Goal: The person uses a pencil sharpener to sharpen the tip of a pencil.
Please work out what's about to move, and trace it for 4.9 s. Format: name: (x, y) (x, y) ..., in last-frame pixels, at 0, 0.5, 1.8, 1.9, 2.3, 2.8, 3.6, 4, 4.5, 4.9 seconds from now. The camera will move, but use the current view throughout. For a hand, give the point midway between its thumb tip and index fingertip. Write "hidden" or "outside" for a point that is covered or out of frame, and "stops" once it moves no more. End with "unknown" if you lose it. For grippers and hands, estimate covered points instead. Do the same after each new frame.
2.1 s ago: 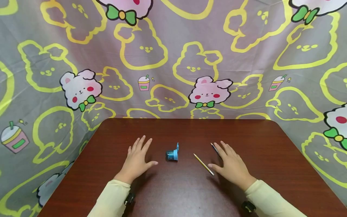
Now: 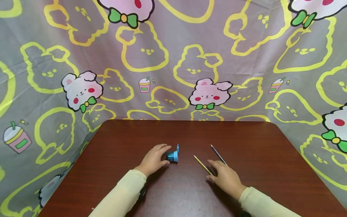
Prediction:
yellow pencil: (204, 166) (204, 166) (204, 166) (204, 166) (204, 166) (204, 166) (205, 158) (206, 155) (208, 153) (209, 152)
right hand: (207, 169) (208, 173) (208, 173) (208, 173) (209, 172) (210, 171) (212, 161) (215, 158) (218, 155) (219, 154)

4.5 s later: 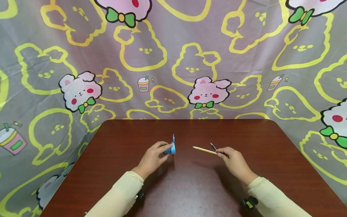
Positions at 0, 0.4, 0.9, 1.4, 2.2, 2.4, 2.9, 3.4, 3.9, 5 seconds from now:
blue pencil sharpener: (171, 149) (171, 151) (173, 152) (175, 153) (177, 155) (177, 155) (178, 157) (179, 157) (179, 158) (177, 156)
yellow pencil: (208, 151) (209, 150) (206, 152) (204, 152) (198, 153) (197, 154) (195, 156) (194, 156) stops
left hand: (171, 151) (171, 152) (172, 153) (174, 154) (176, 155) (176, 156) (177, 158) (178, 159) (179, 160) (176, 158)
right hand: (217, 153) (219, 152) (217, 153) (215, 152) (209, 153) (209, 154) (205, 155) (204, 155) (204, 155) (201, 158)

